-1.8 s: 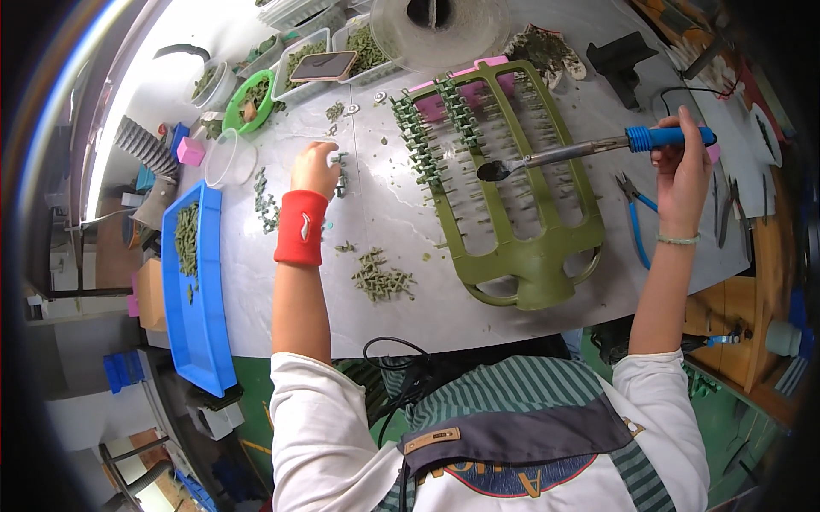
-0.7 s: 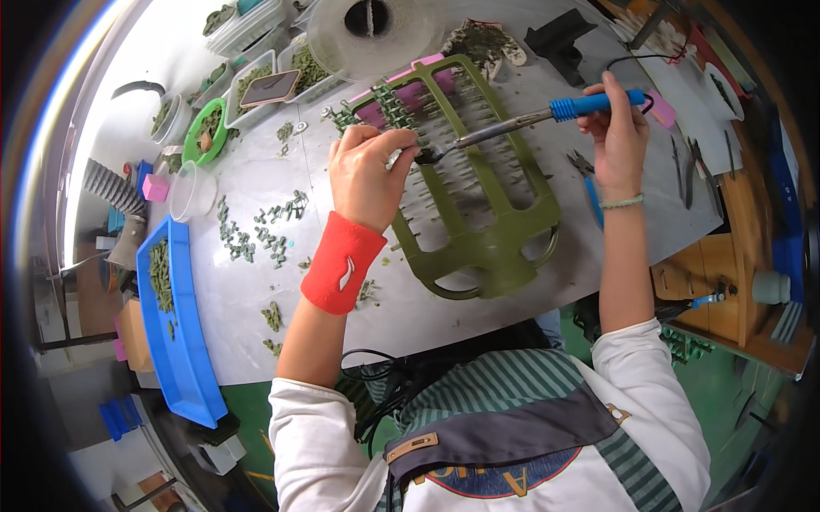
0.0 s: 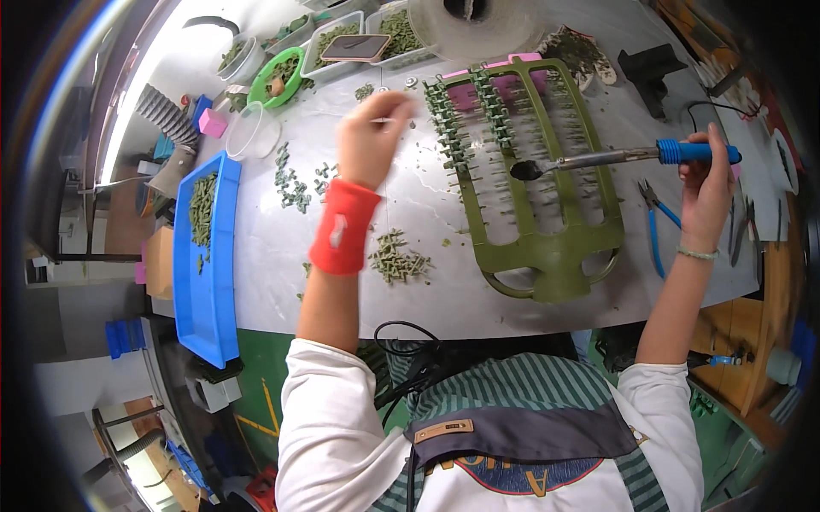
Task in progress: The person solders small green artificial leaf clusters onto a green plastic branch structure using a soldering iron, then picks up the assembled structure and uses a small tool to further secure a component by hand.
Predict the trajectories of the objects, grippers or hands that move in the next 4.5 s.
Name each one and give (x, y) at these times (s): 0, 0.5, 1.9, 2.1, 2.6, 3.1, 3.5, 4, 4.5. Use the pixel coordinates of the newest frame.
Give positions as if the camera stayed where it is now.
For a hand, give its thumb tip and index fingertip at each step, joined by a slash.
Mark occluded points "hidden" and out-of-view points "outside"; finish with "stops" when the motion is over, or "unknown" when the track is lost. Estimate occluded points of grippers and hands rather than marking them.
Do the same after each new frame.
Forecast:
blue-handled soldering iron: (637, 155) (635, 158) (633, 152) (637, 162) (633, 166) (639, 166) (637, 160) (623, 154) (644, 170)
small green leaf cluster: hidden hidden hidden hidden hidden (337, 163) (500, 156) (515, 157) hidden
left hand: (414, 118)/(411, 110) (324, 175)/(314, 176) (501, 155)/(504, 143) (451, 130)/(450, 119) (340, 179)/(337, 167) (342, 170)/(337, 164) (489, 167)/(492, 152) (507, 165)/(510, 155) (488, 153)/(490, 138)
right hand: (713, 133)/(696, 137) (712, 132)/(695, 138) (708, 134)/(689, 138) (714, 139)/(699, 144) (711, 138)/(695, 146) (718, 142)/(700, 150) (712, 144)/(694, 150) (698, 140)/(677, 146) (720, 149)/(703, 155)

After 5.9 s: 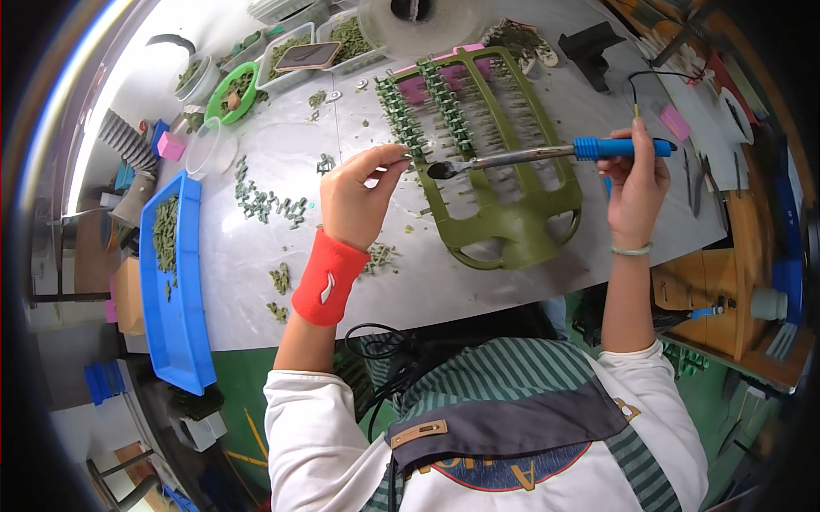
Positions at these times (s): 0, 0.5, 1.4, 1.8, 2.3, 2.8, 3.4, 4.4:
blue-handled soldering iron: (556, 151) (537, 157) (562, 173) (597, 157) (624, 111) (616, 95) (567, 59) (590, 77)
small green leaf cluster: hidden hidden hidden (293, 183) (346, 164) (340, 110) (467, 52) hidden
left hand: (401, 167)/(402, 153) (418, 161)/(419, 151) (286, 199)/(277, 209) (291, 176)/(286, 172) (340, 164)/(340, 158) (338, 116)/(342, 112) (462, 53)/(462, 47) (263, 177)/(260, 173)
right hand: (641, 126)/(620, 137) (625, 138)/(600, 149) (650, 135)/(630, 150) (688, 133)/(665, 142) (706, 109)/(687, 111) (690, 92)/(673, 94) (633, 49)/(615, 56) (661, 64)/(647, 68)

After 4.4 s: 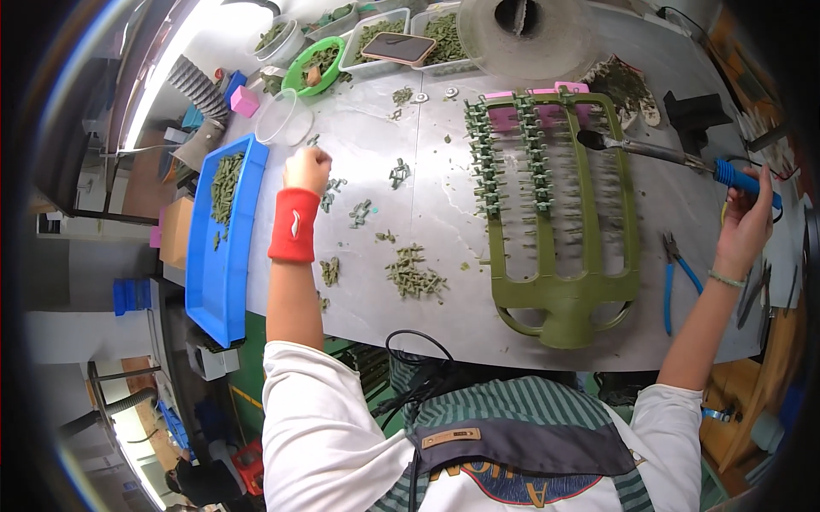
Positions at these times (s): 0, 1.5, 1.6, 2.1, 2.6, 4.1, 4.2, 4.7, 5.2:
blue-handled soldering iron: (689, 160) (671, 136) (672, 137) (686, 162) (690, 168) (676, 145) (683, 152) (694, 166) (688, 168)
small green leaf cluster: hidden hidden hidden hidden (333, 198) (581, 112) (582, 112) hidden hidden
right hand: (762, 174)/(747, 171) (736, 147)/(717, 147) (740, 147)/(720, 147) (756, 169)/(742, 166) (761, 178)/(746, 175) (742, 158)/(722, 156) (747, 160)/(728, 159) (755, 172)/(739, 171) (760, 177)/(744, 175)

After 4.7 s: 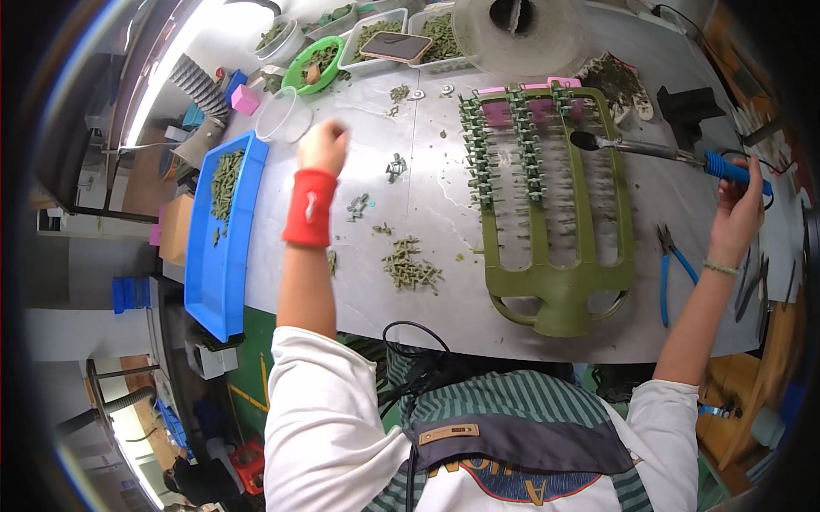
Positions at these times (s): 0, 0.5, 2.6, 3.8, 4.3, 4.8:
blue-handled soldering iron: (682, 155) (676, 157) (677, 167) (675, 160) (665, 149) (682, 172)
small green leaf cluster: hidden hidden (336, 170) (567, 122) (574, 125) hidden
left hand: (340, 136)/(338, 135) (323, 178)/(319, 172) (319, 173)/(330, 163) (557, 129)/(559, 118) (567, 130)/(569, 120) (435, 103)/(434, 94)
right hand: (743, 158)/(728, 158) (749, 162)/(732, 161) (749, 166)/(735, 167) (745, 164)/(726, 166) (734, 154)/(713, 155) (759, 178)/(744, 177)

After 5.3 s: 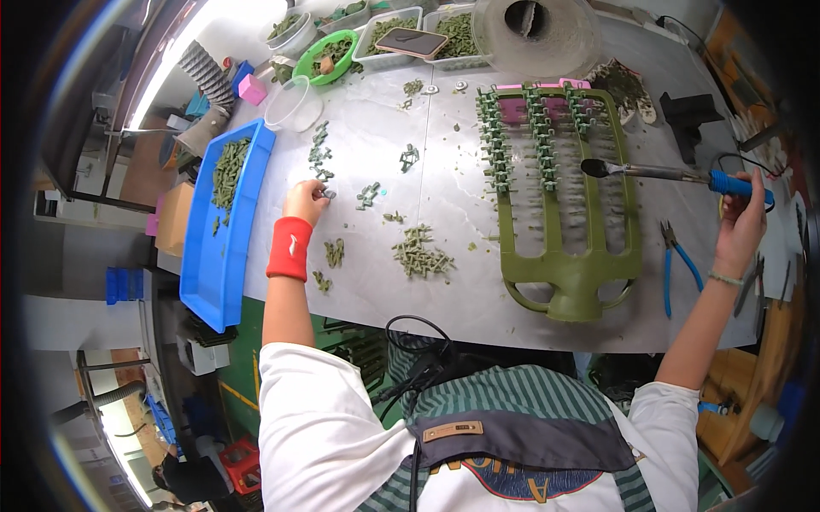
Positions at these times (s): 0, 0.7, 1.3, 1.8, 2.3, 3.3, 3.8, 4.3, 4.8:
blue-handled soldering iron: (685, 175) (681, 167) (671, 155) (691, 173) (682, 180) (677, 166) (692, 179) (718, 180) (715, 111)
small green leaf cluster: (328, 195) (584, 130) (586, 133) hidden hidden hidden hidden hidden hidden
small green leaf cluster: hidden hidden hidden hidden (365, 193) (588, 143) (584, 143) hidden hidden
left hand: (322, 200)/(323, 189) (576, 135)/(578, 125) (579, 136)/(582, 127) (556, 113)/(550, 99) (367, 199)/(353, 204) (579, 145)/(584, 136) (578, 148)/(579, 136) (403, 190)/(405, 194) (506, 278)/(516, 260)
right hand: (750, 175)/(737, 175) (743, 169)/(726, 172) (731, 161)/(712, 162) (754, 178)/(738, 179) (753, 182)/(738, 182) (736, 171)/(717, 171) (750, 183)/(732, 184) (776, 196)/(762, 195) (753, 112)/(743, 113)

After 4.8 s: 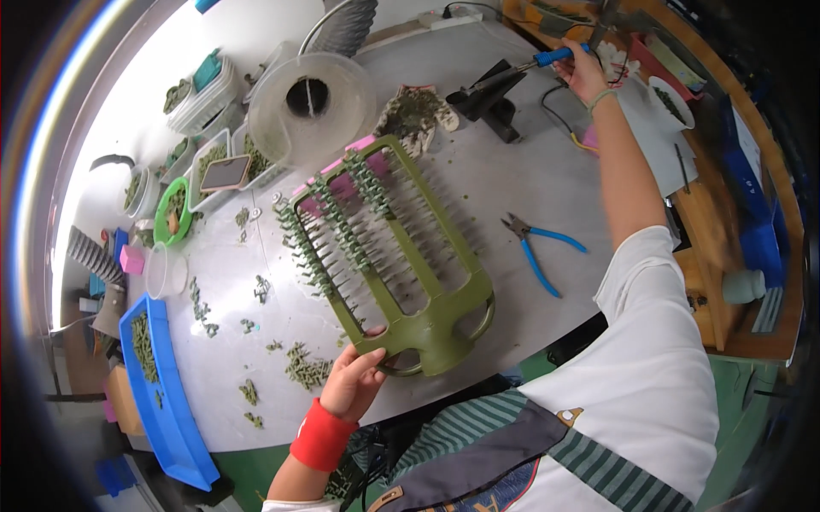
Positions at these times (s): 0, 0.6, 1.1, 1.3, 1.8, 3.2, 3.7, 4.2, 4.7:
blue-handled soldering iron: (523, 68) (504, 78) stops
olive green branch frame: (389, 256) (380, 268) (383, 293) (383, 298) (384, 308) (244, 327) (230, 332) (249, 329) (287, 320)
left hand: (379, 355)/(383, 333) (362, 362)/(365, 344) (350, 401)/(360, 378) (350, 406)/(361, 383) (350, 408)/(365, 385) (281, 408)/(287, 408) (278, 408)/(285, 412) (287, 410)/(295, 408) (291, 411)/(302, 401)
right hand: (564, 40)/(555, 49) (542, 140)/(538, 152) (430, 263)/(415, 246) (420, 268)/(406, 246) (417, 286)/(406, 262) (299, 281)/(289, 270) (262, 286)/(259, 274) (285, 282)/(281, 269) (301, 294)/(304, 281)

